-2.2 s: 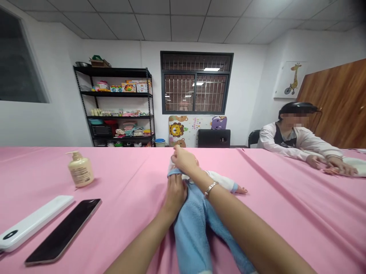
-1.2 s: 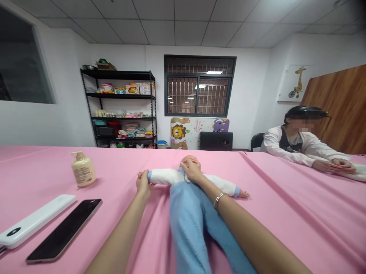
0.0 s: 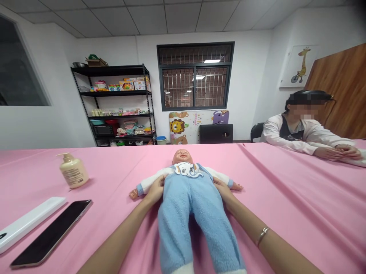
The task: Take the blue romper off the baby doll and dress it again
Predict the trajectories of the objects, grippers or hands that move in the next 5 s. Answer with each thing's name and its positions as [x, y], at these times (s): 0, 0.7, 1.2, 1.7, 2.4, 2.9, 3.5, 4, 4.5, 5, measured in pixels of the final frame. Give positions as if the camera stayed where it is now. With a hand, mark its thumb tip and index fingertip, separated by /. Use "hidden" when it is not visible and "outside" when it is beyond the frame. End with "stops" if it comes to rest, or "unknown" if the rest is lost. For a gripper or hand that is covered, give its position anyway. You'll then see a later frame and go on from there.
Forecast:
baby doll: [189, 189] [187, 191] [189, 190] [187, 189] [187, 190] [185, 189] [180, 194] stops
blue and white romper: [190, 199] [189, 202] [190, 201] [188, 198] [186, 197] [187, 200] [182, 206] stops
left hand: [172, 187]/[172, 181] [160, 184]/[160, 183] [165, 185]/[165, 187] [164, 187]/[166, 187] [166, 178]/[167, 184] [167, 176]/[165, 185] [161, 177]/[158, 187] stops
right hand: [205, 183]/[202, 182] [209, 179]/[210, 182] [210, 181]/[209, 182] [193, 224]/[191, 223] [173, 220]/[175, 222] [197, 181]/[195, 182] [201, 185]/[201, 185] [204, 188]/[205, 188] [204, 185]/[206, 186] [201, 191]/[203, 187]

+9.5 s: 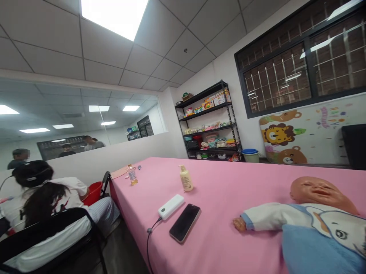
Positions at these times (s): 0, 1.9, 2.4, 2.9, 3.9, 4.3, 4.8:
baby doll: [332, 240] [332, 240] [332, 240] [362, 256] outside outside outside
blue and white romper: [323, 245] [323, 245] [323, 245] outside outside outside outside

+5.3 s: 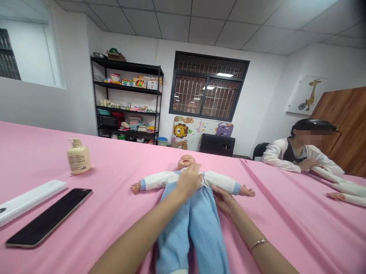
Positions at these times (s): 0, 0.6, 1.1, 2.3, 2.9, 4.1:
blue and white romper: [190, 208] [183, 206] [183, 209] [188, 210] [191, 205] [188, 201]
left hand: [202, 175]/[202, 168] [181, 177]/[176, 184] [167, 194]/[169, 192] [173, 189]/[178, 188] [169, 191]/[171, 190] [172, 182]/[173, 179]
right hand: [213, 184]/[211, 180] [213, 184]/[209, 186] [211, 203]/[207, 198] [210, 184]/[209, 181] [216, 197]/[213, 200] [172, 249]/[173, 249]

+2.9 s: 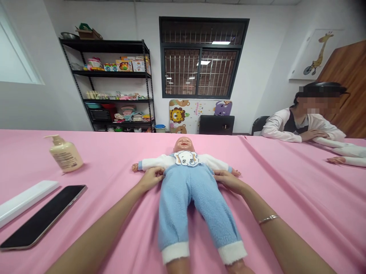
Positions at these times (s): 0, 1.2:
left hand: [164, 177]/[166, 176] [166, 168]/[166, 166]
right hand: [211, 178]/[209, 181] [164, 238]/[165, 238]

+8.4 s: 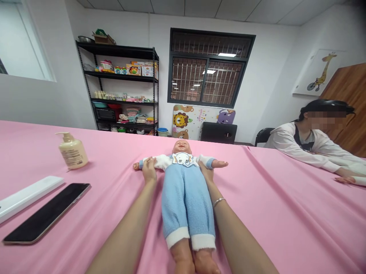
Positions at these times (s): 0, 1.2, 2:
left hand: [152, 159]/[153, 157] [167, 174]/[166, 174] [170, 171]/[167, 173]
right hand: [200, 162]/[202, 162] [202, 177]/[201, 178] [164, 247]/[173, 247]

